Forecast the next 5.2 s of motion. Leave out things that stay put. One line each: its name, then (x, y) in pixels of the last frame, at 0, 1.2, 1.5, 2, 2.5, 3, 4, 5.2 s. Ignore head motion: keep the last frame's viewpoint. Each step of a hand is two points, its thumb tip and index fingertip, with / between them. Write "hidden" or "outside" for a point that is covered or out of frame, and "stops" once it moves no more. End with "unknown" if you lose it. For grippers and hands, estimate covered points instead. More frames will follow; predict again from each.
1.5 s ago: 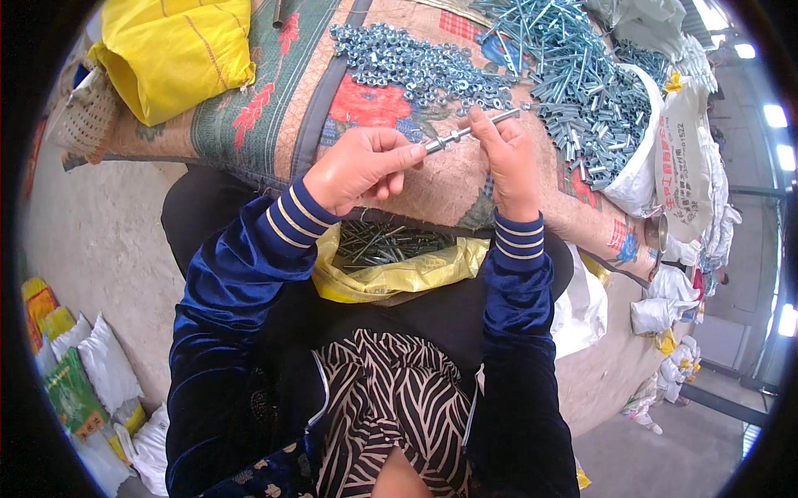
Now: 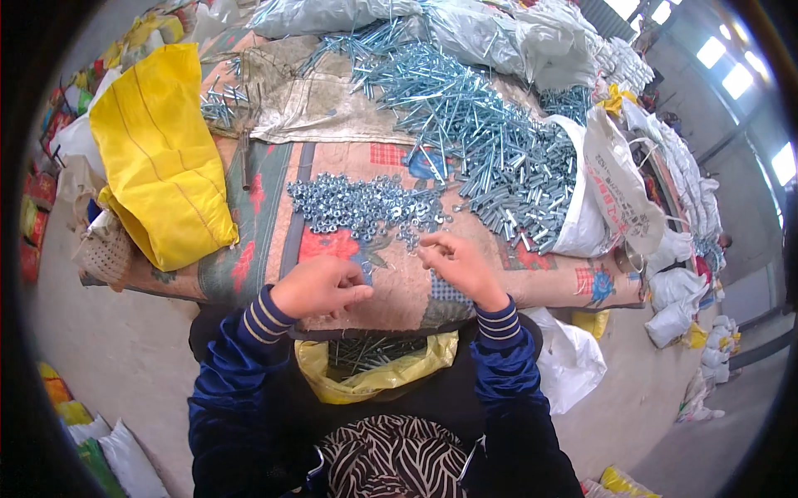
bunch of long steel bolts: hidden hidden hidden (400, 100) (397, 105) (398, 107) (397, 101) (382, 131)
left hand: (371, 293)/(357, 298) (341, 242)/(337, 242) (345, 250)/(340, 247) (343, 246)/(338, 247) (341, 249)/(332, 250) (344, 249)/(334, 250) (349, 248)/(344, 248) (342, 233)/(342, 233)
right hand: (418, 257)/(419, 249) (425, 103)/(407, 88) (410, 94)/(395, 84) (415, 100)/(393, 85) (410, 106)/(395, 97) (411, 106)/(396, 95) (401, 102)/(400, 89) (368, 116)/(378, 109)

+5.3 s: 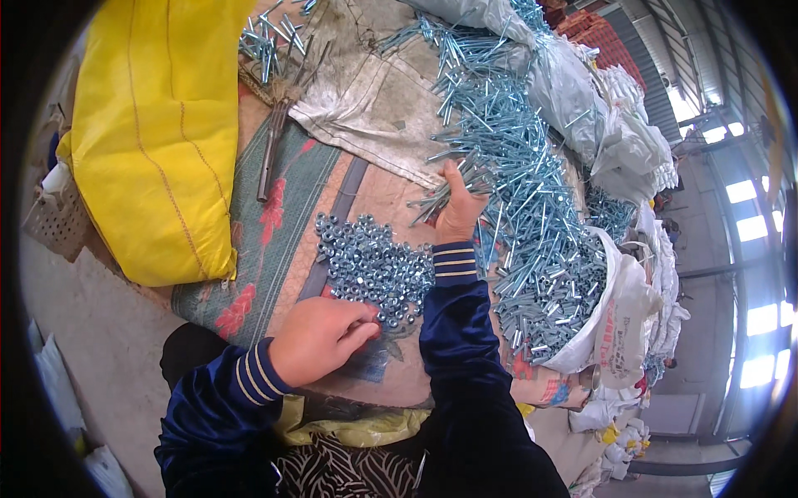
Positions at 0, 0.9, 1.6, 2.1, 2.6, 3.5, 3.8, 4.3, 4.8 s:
bunch of long steel bolts: (449, 192) (469, 191) (360, 253) (361, 279) (351, 318) (350, 354) (350, 354) (357, 346) (348, 333)
left hand: (376, 330)/(369, 326) (364, 272)/(372, 285) (360, 226)/(387, 226) (369, 250)/(383, 250) (381, 310)/(402, 311) (379, 372)/(410, 361) (381, 369)/(409, 361) (382, 353)/(409, 348) (373, 299)/(396, 300)
right hand: (445, 165)/(458, 159) (513, 157)/(504, 163) (416, 251)/(399, 233) (444, 318)/(427, 276) (453, 250)/(442, 247) (399, 328)/(388, 305) (391, 323)/(390, 304) (401, 295)/(394, 277) (381, 373)/(370, 371)

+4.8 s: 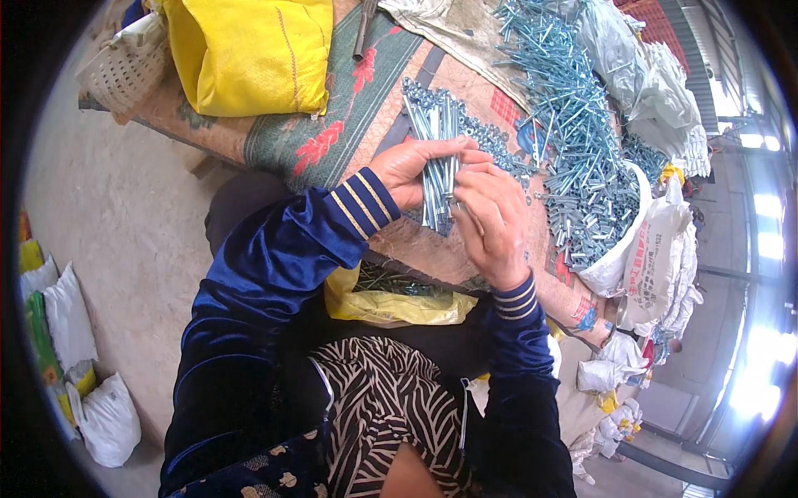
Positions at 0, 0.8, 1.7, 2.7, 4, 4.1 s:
bunch of long steel bolts: (436, 162) (446, 180) (444, 179) (444, 187) (463, 258) (455, 253)
left hand: (463, 134)/(478, 145) (474, 198)/(484, 199) (471, 174)/(484, 196) (470, 197)/(478, 203) (462, 285)/(460, 282) (454, 283)/(452, 280)
right hand: (464, 203)/(461, 188) (474, 120)/(466, 107) (583, 111)/(585, 102) (518, 102)/(513, 92) (503, 218)/(488, 208) (488, 213)/(476, 203)

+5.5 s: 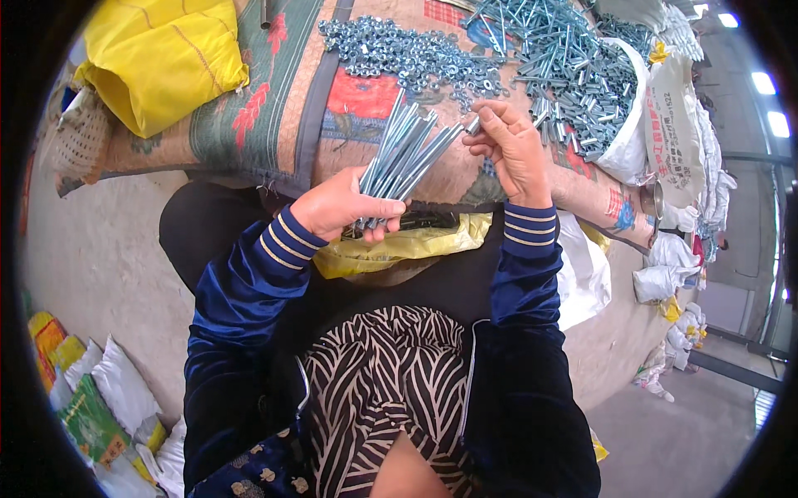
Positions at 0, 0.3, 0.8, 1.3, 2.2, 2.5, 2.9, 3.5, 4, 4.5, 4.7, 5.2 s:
bunch of long steel bolts: (394, 164) (393, 167) (369, 142) (350, 127) (347, 121) (351, 127) (363, 134) (343, 98) (347, 122) (363, 129) (369, 124) (383, 114)
long steel bolt: (426, 162) (430, 167) (437, 148) (413, 113) (412, 117) (417, 123) (430, 135) (416, 88) (421, 115) (441, 134) (449, 140) (454, 130)
short metal sleeve: (475, 124) (476, 131) (408, 171) (389, 144) (386, 144) (390, 150) (400, 159) (389, 118) (393, 140) (404, 159) (411, 158) (422, 146)
left hand: (402, 210)/(401, 204) (400, 213)/(401, 207) (393, 169)/(399, 163) (376, 150)/(381, 144) (372, 152)/(378, 146) (376, 154)/(382, 150) (387, 163)/(391, 160) (373, 134)/(377, 127) (376, 154)/(380, 147) (388, 170)/(390, 157) (394, 163)/(395, 154) (407, 153)/(403, 147)
right hand: (484, 111)/(475, 106) (488, 115)/(483, 112) (419, 154)/(420, 156) (489, 105)/(495, 104) (489, 101)/(492, 95) (498, 108)/(503, 104) (479, 101)/(476, 95) (449, 65)/(461, 68) (479, 87)/(474, 84) (496, 109)/(493, 101) (484, 123)/(492, 93) (459, 111)/(439, 110)

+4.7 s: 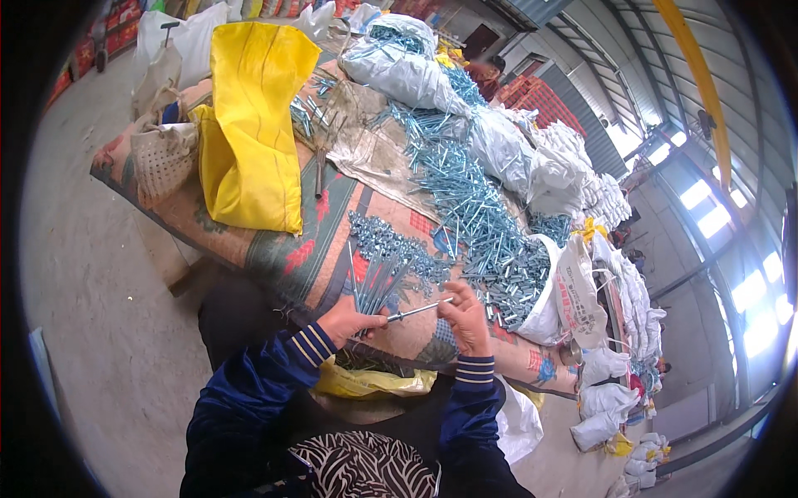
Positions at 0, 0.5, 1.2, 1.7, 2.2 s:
bunch of long steel bolts: (373, 291) (382, 287) (384, 268) (382, 273) (390, 280)
long steel bolt: (419, 310) (422, 304) (418, 288) (416, 291) (422, 294)
short metal sleeve: (395, 317) (401, 312) (398, 295) (395, 299) (401, 304)
left hand: (385, 319)/(385, 314) (393, 314)/(389, 311) (389, 300)/(386, 297) (387, 305)/(384, 300) (391, 310)/(393, 302)
right hand: (441, 301)/(447, 283) (427, 292)/(414, 291) (418, 280)/(414, 279) (414, 281)/(409, 281) (409, 309)/(404, 297)

